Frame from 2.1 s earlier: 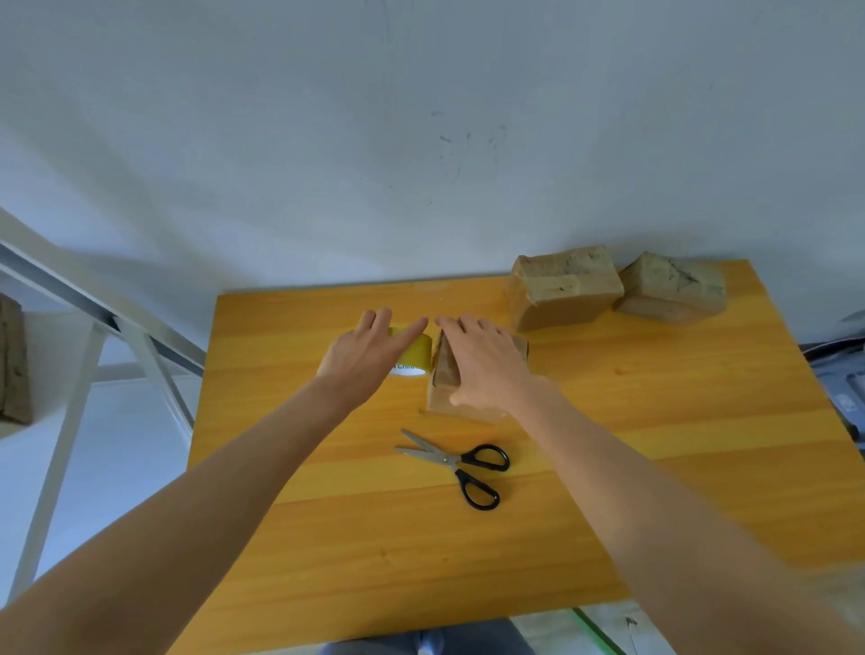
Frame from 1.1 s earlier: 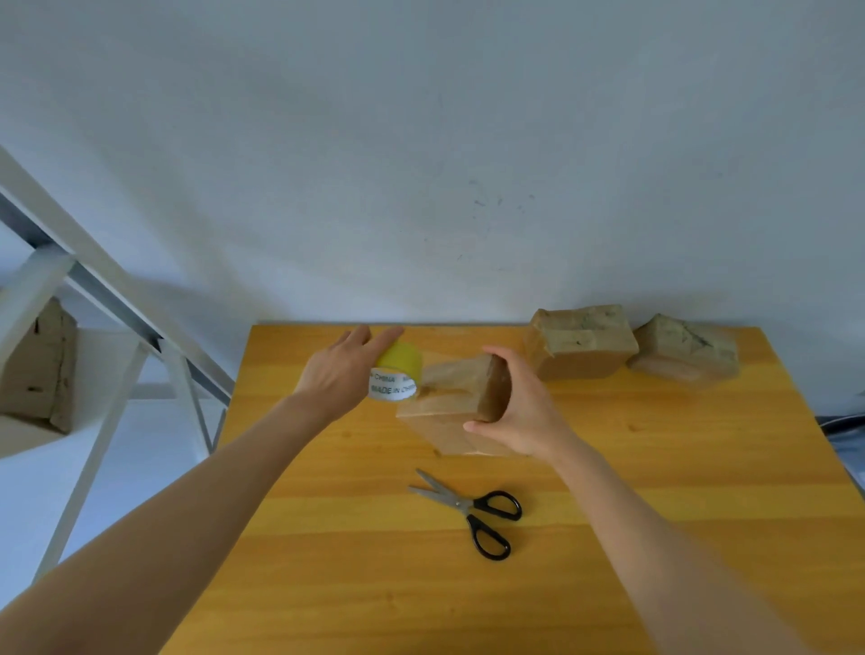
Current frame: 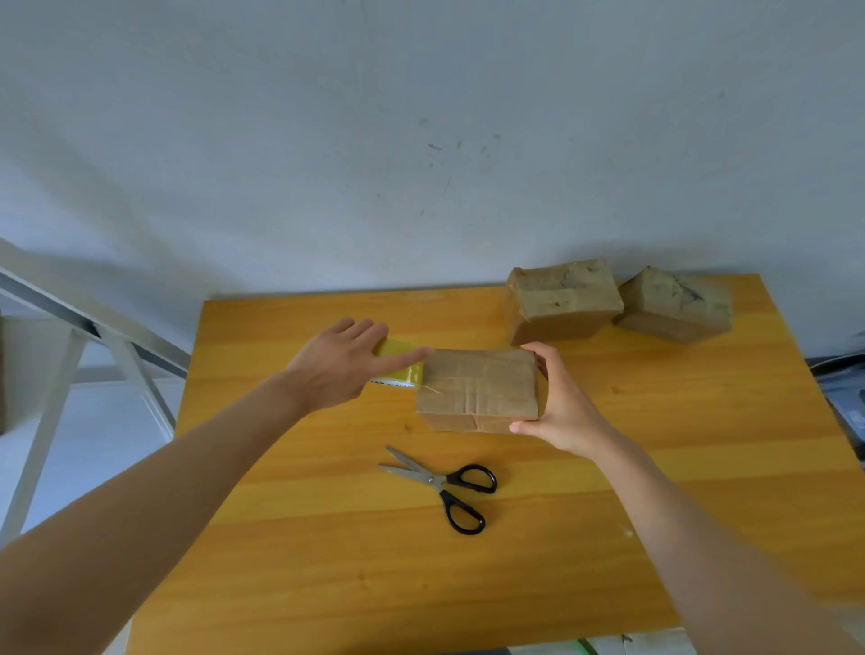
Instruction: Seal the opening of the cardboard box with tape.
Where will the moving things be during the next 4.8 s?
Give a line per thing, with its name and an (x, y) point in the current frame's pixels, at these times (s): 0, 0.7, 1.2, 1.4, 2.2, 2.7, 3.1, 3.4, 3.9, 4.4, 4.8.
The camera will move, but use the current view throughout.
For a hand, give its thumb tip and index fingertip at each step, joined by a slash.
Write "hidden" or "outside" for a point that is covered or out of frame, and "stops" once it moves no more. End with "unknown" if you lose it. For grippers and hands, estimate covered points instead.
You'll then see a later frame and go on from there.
brown cardboard box: (477, 389) (494, 390) (492, 390) (491, 394) (398, 369) (381, 383) (383, 382) (390, 387) (399, 378) (417, 367) (427, 367)
yellow tape roll: (397, 363) (403, 369) (407, 374) (402, 380) (361, 345) (327, 344) (340, 335) (365, 337) (365, 323) (384, 304) (346, 307)
left hand: (348, 356)/(419, 339) (367, 355)/(442, 353) (371, 371)/(447, 361) (364, 380)/(436, 361) (317, 363)/(344, 306) (274, 347)/(319, 297) (293, 342)/(325, 299) (316, 337)/(352, 295) (311, 324)/(366, 266) (331, 308)/(380, 256) (281, 315)/(362, 256)
right hand: (506, 427)/(521, 345) (518, 430)/(535, 350) (477, 435)/(500, 326) (445, 424)/(442, 337) (408, 399)/(418, 311) (392, 417)/(411, 328) (394, 416)/(425, 330) (388, 407)/(411, 307) (403, 390)/(416, 314) (415, 383)/(427, 308) (425, 391)/(445, 317)

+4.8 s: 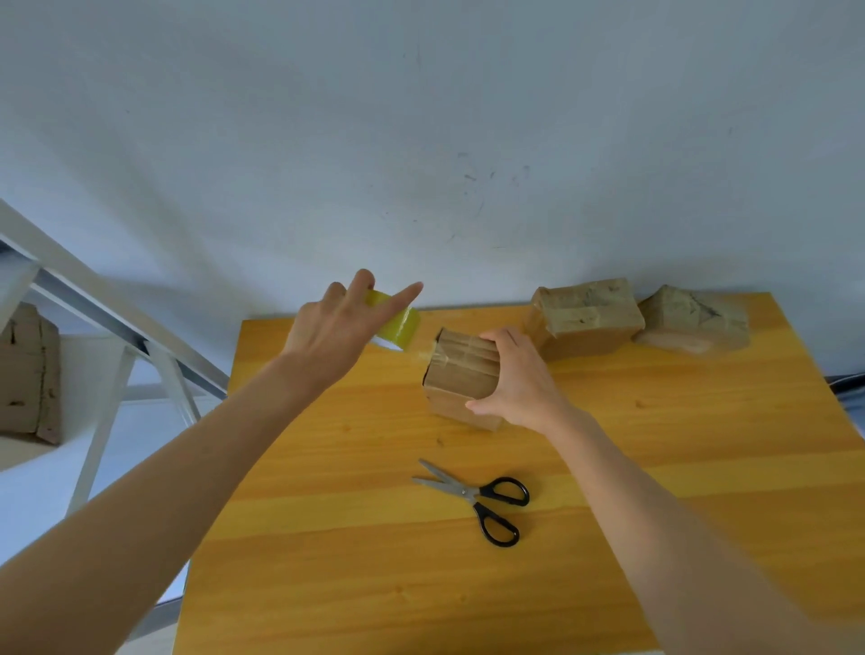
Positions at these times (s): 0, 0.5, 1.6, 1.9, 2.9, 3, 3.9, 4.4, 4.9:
brown cardboard box: (466, 378) (445, 370) (466, 383) (491, 391) (500, 424) stops
yellow tape roll: (392, 321) (383, 329) (406, 353) (428, 371) (452, 374) (452, 375) (460, 378) (462, 370) (436, 371)
black-handled scissors: (472, 494) (472, 494) (472, 494) (472, 494) (485, 504) (497, 500) (507, 438) (517, 437) (520, 439)
left hand: (332, 329)/(408, 275) (329, 339)/(390, 297) (350, 344)/(428, 331) (376, 364)/(455, 350) (439, 372)/(482, 344) (451, 380)/(482, 347) (481, 378)/(486, 362) (479, 385)/(487, 362) (445, 382)/(454, 366)
right hand: (462, 402)/(479, 332) (452, 405)/(476, 341) (488, 425)/(510, 353) (504, 429)/(537, 358) (488, 540)/(507, 516) (477, 541)/(513, 522) (490, 443)/(488, 481) (496, 438)/(519, 484) (496, 440)/(520, 479)

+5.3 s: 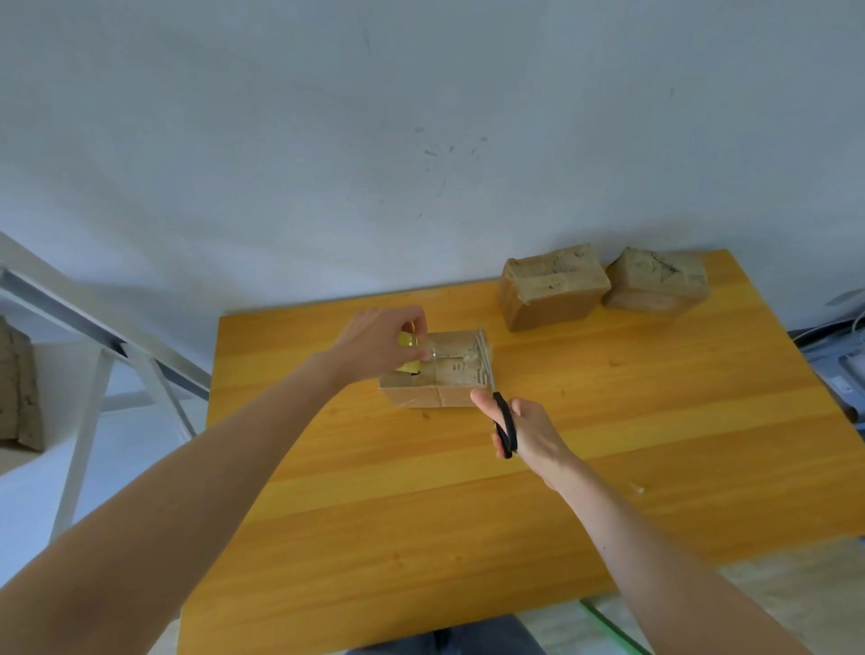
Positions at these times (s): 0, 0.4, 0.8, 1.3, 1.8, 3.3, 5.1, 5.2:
brown cardboard box: (438, 370) (438, 370) (438, 370) (438, 370) (438, 370) (424, 359) (433, 343) (436, 342)
yellow tape roll: (406, 350) (407, 348) (401, 349) (395, 351) (403, 351) hidden (350, 432) (350, 432)
black-handled scissors: (495, 390) (473, 402) (454, 398) (453, 473) (443, 464) stops
left hand: (429, 354)/(419, 340) (421, 351)/(420, 339) (418, 343)/(426, 315) (413, 342)/(421, 338) (420, 347)/(426, 339) (379, 393)/(371, 371) (424, 382)/(426, 356) (426, 382)/(428, 351)
right hand: (471, 392)/(496, 426) (450, 416)/(492, 429) (432, 423)/(474, 421) (465, 486)/(472, 439) (477, 468)/(465, 433) (475, 361)/(488, 353) (460, 348)/(459, 345) (472, 368)/(477, 363)

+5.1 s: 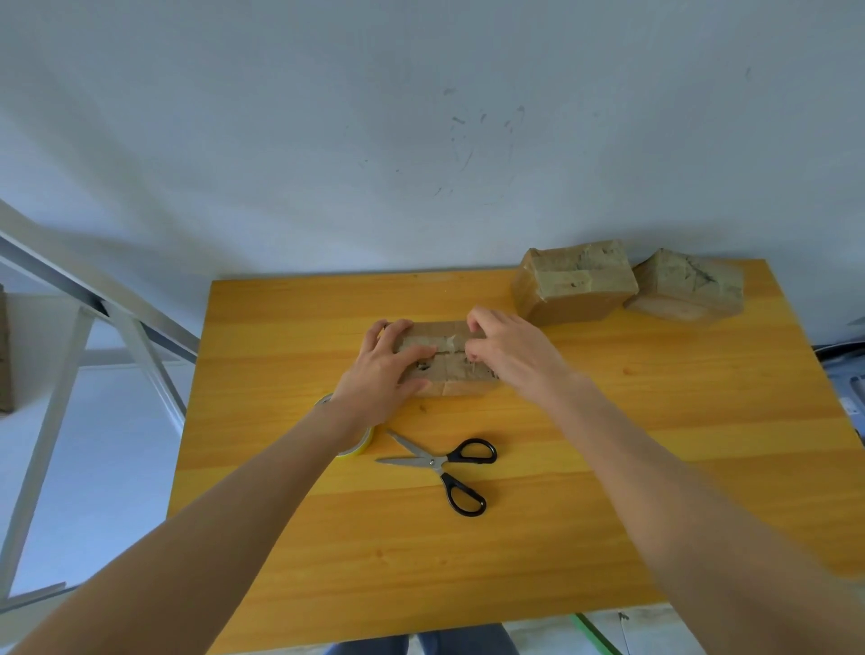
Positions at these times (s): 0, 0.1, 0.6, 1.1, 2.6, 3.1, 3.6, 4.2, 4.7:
brown cardboard box: (446, 358) (448, 357) (448, 357) (440, 353) (444, 354) (446, 358) (445, 353) (442, 353) (532, 372)
left hand: (425, 377)/(430, 348) (428, 377)/(433, 343) (438, 377)/(463, 318) (434, 376)/(435, 326) (430, 378)/(390, 321) (428, 379)/(387, 321) (387, 391)/(424, 346) (394, 375)/(427, 331) (450, 434)/(519, 381)
right hand: (468, 344)/(468, 341) (479, 367)/(485, 362) (479, 358)/(503, 332) (460, 363)/(473, 327) (439, 368)/(499, 311) (464, 357)/(513, 331) (472, 391)/(437, 348) (468, 395)/(448, 341) (577, 441)/(539, 378)

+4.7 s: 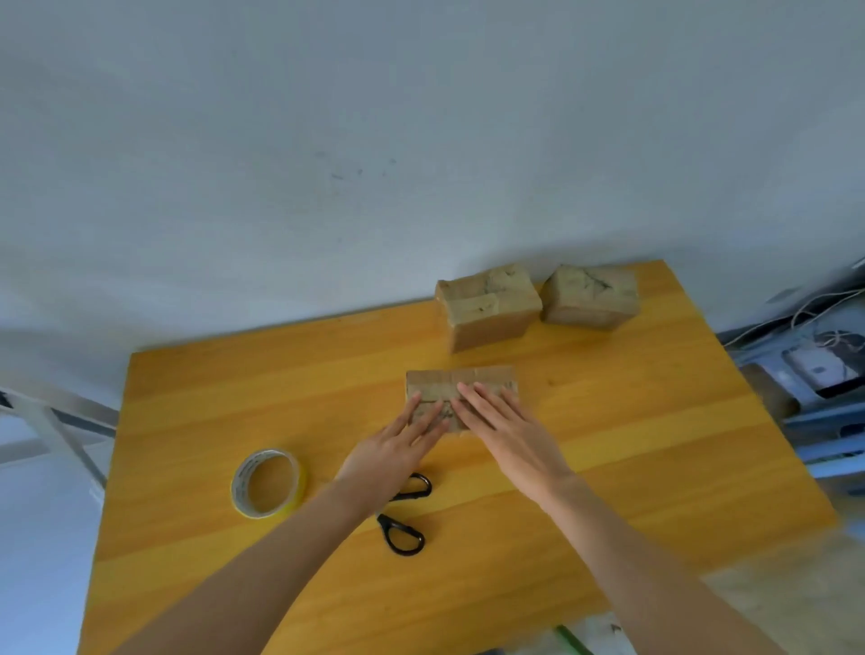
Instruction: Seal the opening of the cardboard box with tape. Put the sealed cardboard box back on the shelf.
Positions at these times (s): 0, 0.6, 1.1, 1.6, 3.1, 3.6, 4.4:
brown cardboard box: (461, 396) (592, 349) (601, 351) stops
left hand: (381, 472)/(439, 409) (545, 376)/(597, 349) (502, 402)/(537, 360) outside/(206, 612) outside outside outside
right hand: (507, 458)/(462, 402) (639, 384)/(601, 338) (582, 383)/(573, 331) (275, 643)/(279, 556) outside outside outside

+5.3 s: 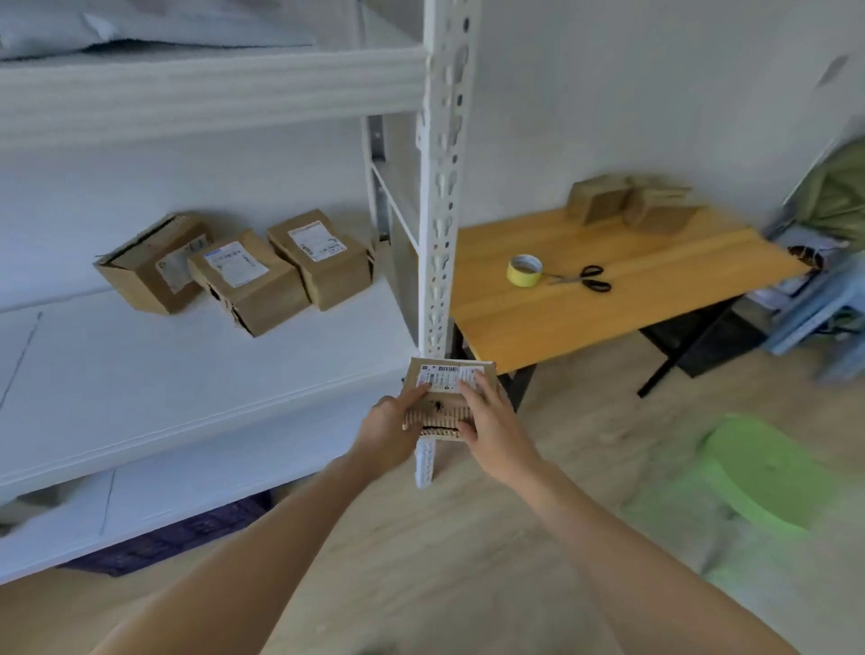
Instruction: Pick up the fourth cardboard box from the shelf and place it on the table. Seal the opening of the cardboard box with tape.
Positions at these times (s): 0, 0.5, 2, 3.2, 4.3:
yellow tape roll: (524, 270) (524, 270) (524, 270) (524, 270) (526, 243)
small corrugated box with white label: (449, 397) (603, 339) (550, 227) (548, 219) (548, 219)
left hand: (416, 415)/(426, 376) (573, 352)/(580, 318) (549, 231)/(541, 212) (546, 248)/(524, 228) (515, 257)/(545, 225)
right hand: (459, 416)/(461, 372) (619, 349)/(615, 315) (564, 210)/(552, 207) (562, 238)/(550, 225) (542, 224)/(528, 218)

